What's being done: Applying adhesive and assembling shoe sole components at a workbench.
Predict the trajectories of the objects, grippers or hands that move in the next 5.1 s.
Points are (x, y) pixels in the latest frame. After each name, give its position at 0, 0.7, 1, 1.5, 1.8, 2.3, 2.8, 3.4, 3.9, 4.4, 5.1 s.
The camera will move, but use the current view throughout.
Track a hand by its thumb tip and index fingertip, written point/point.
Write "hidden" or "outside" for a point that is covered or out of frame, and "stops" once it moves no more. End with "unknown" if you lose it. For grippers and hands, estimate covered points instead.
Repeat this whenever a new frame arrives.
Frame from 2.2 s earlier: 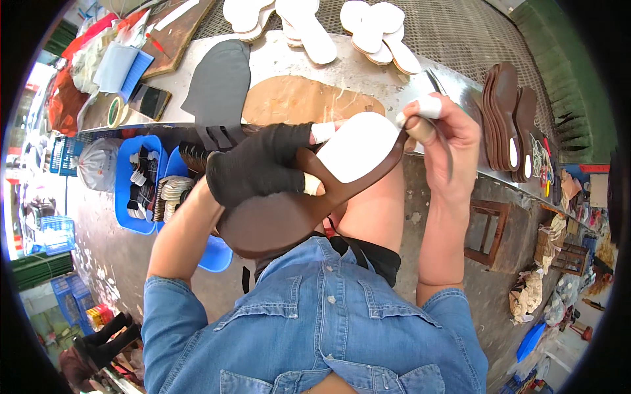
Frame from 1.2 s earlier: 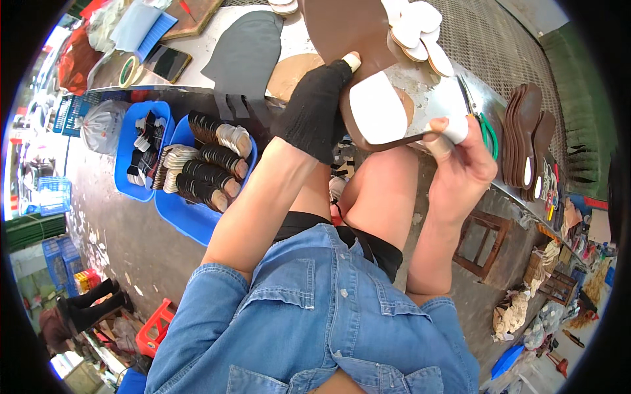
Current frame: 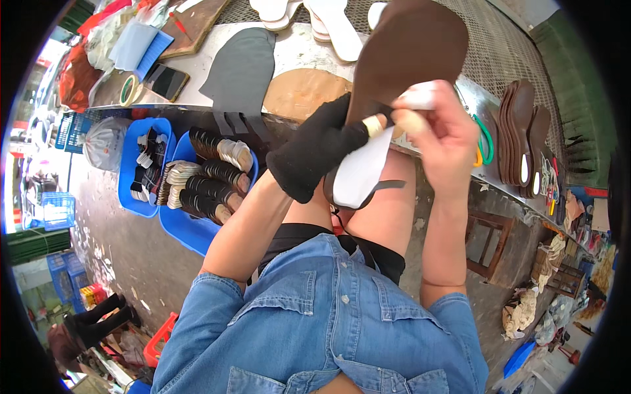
insole covered in brown leather: (389, 98) (380, 97) (358, 86) (345, 80) (340, 74) (339, 80) (325, 77) (293, 75) (297, 72) (308, 62) (372, 122)
left hand: (384, 123)/(381, 110) (367, 110)/(374, 108) (341, 98)/(362, 100) (343, 93)/(353, 87) (344, 97)/(342, 85) (320, 82)/(344, 83) (359, 107)/(362, 91) (347, 107)/(347, 86) (342, 98)/(335, 79) (345, 90)/(339, 74) (366, 149)/(367, 122)
right hand: (397, 122)/(396, 111) (371, 160)/(385, 141) (372, 196)/(406, 102) (373, 129)/(391, 111) (358, 132)/(372, 129) (350, 134)/(369, 137) (379, 144)/(375, 147) (399, 129)/(392, 114) (386, 148)/(389, 129) (392, 132)/(391, 117) (390, 144)/(394, 152)

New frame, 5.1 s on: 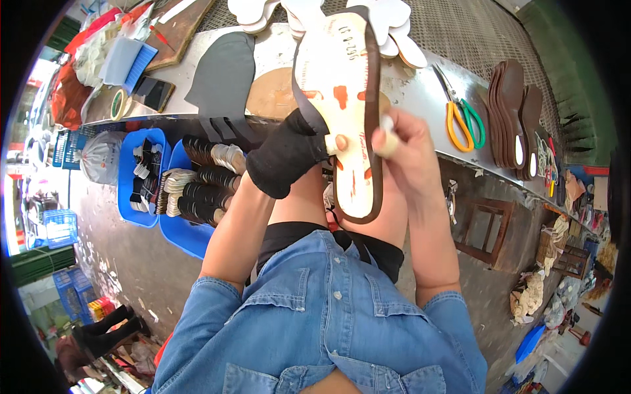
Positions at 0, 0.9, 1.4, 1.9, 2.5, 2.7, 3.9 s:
insole covered in brown leather: (345, 113) (342, 95) (379, 114) (382, 106) (393, 105) (380, 95) (352, 91)
left hand: (342, 141)/(343, 114) (334, 134)/(339, 113) (344, 115)/(338, 119) (372, 130)/(357, 120) (377, 139)/(375, 126) (376, 131)/(381, 117) (340, 126)/(342, 99)
right hand: (364, 133)/(371, 141) (362, 164)/(353, 145) (400, 94)/(380, 77) (391, 97)/(377, 82) (418, 98)/(386, 80) (400, 95)/(386, 82) (345, 103)/(363, 82)

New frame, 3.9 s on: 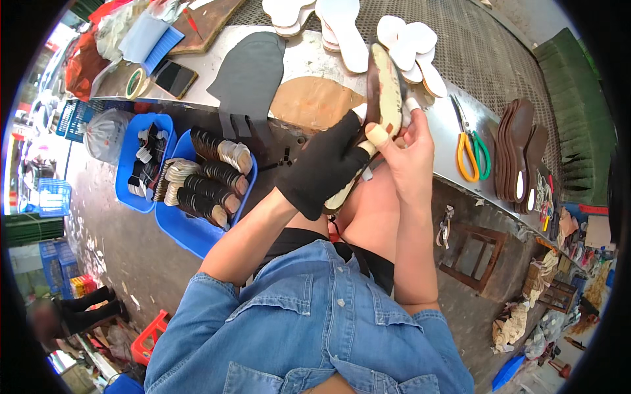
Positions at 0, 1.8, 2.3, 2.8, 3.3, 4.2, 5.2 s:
insole covered in brown leather: (383, 113) (398, 128) (384, 129) (494, 137) (507, 127) (512, 154) (512, 154)
brown leather cover with grey backing: (248, 76) (248, 76) (248, 76) (248, 76) (248, 76) (248, 76) (341, 194)
left hand: (367, 145)/(371, 119) (372, 110)/(375, 107) (349, 94)/(371, 100) (371, 123)/(379, 118) (341, 113)/(348, 114) (209, 107)/(211, 103) (297, 164)/(294, 163)
right hand: (376, 125)/(392, 106) (434, 110)/(409, 105) (419, 178)/(392, 150) (487, 161)/(500, 154) (510, 150)/(518, 148) (276, 165)/(268, 144) (365, 195)/(369, 187)

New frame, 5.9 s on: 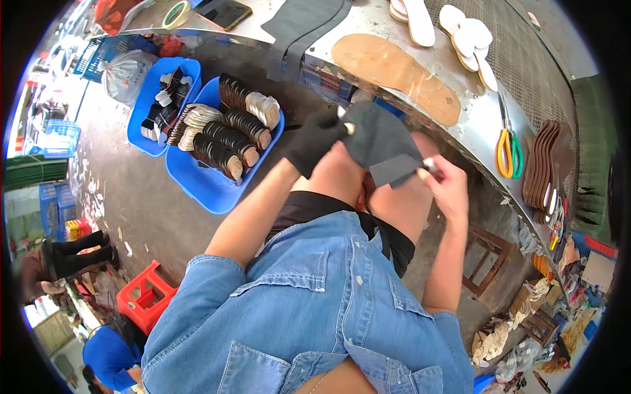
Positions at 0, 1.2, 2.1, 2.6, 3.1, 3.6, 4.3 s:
brown leather cover with grey backing: (380, 140) (421, 118) (400, 115) (443, 109) (532, 221) (438, 89) (403, 120)
brown leather cover with grey backing: (385, 153) (419, 118) (395, 114) (381, 84) (275, 56) (305, 19) (305, 19)
white insole with printed cream underside: (470, 37) (470, 37) (470, 37) (470, 37) (470, 37) (470, 37) (493, 50)
left hand: (355, 136)/(356, 131) (424, 162)/(418, 138) (408, 158)/(400, 136) (347, 60)/(351, 41) outside (434, 112)/(448, 34) (401, 84)/(405, 80)
right hand: (420, 173)/(421, 169) (435, 154)/(434, 137) (423, 149)/(422, 129) (474, 142)/(479, 131) (557, 239)/(558, 225) (462, 66)/(469, 70) (501, 51)/(503, 50)

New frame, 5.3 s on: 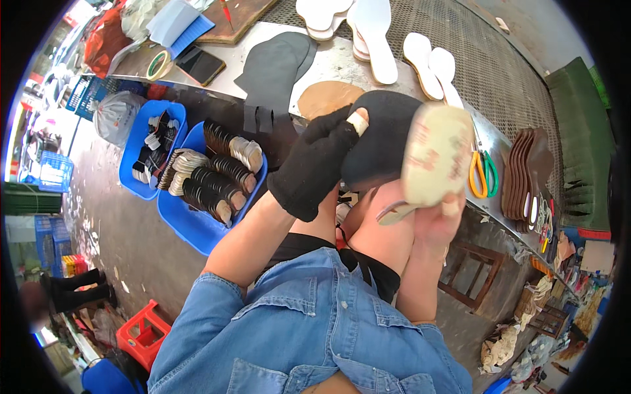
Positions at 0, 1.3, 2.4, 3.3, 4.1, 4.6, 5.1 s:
brown leather cover with grey backing: (380, 138) (356, 100) (387, 115) (374, 114) (385, 119) (390, 140) (365, 159)
white insole with printed cream underside: (432, 163) (407, 129) (392, 130) (386, 132) (395, 134) (408, 158) (384, 132)
left hand: (359, 116)/(375, 112) (360, 95)/(379, 84) (375, 156)/(376, 135) (379, 139)/(383, 116) (387, 168)/(391, 143) (384, 153)/(382, 142) (360, 158)/(370, 138)
right hand: (451, 195)/(447, 156) (419, 183)/(411, 176) (419, 162)/(415, 128) (416, 156)/(405, 159) (426, 127)/(415, 139) (432, 148)/(418, 145) (417, 163)/(401, 160)

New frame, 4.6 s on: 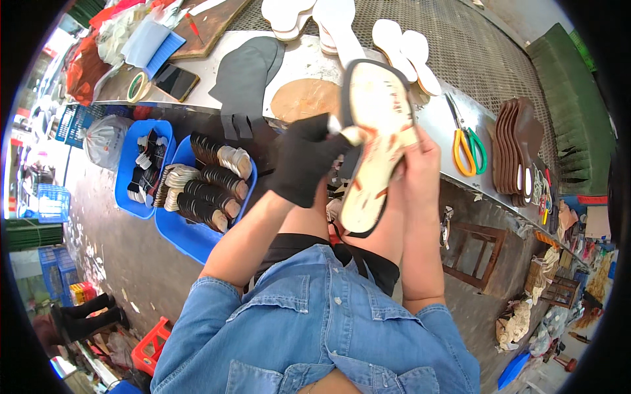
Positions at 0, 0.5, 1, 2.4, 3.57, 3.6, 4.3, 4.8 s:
brown leather cover with grey backing: (360, 128) (336, 150) (349, 155) (342, 188) (323, 194) (322, 197) (331, 164) (329, 70)
white insole with printed cream underside: (380, 143) (351, 120) (349, 124) (355, 155) (358, 165) (359, 167) (365, 147) (352, 93)
left hand: (353, 142)/(352, 131) (331, 150)/(339, 129) (343, 129)/(344, 117) (361, 172)/(368, 157) (338, 175)/(354, 124) (336, 179)/(356, 127) (328, 139)/(356, 112) (339, 82)/(344, 71)
right hand: (404, 130)/(390, 128) (391, 147)/(376, 146) (368, 124)/(364, 125) (417, 101)/(386, 94) (440, 161)/(443, 149) (445, 160)/(449, 149) (434, 140)/(439, 130) (397, 157)/(405, 145)

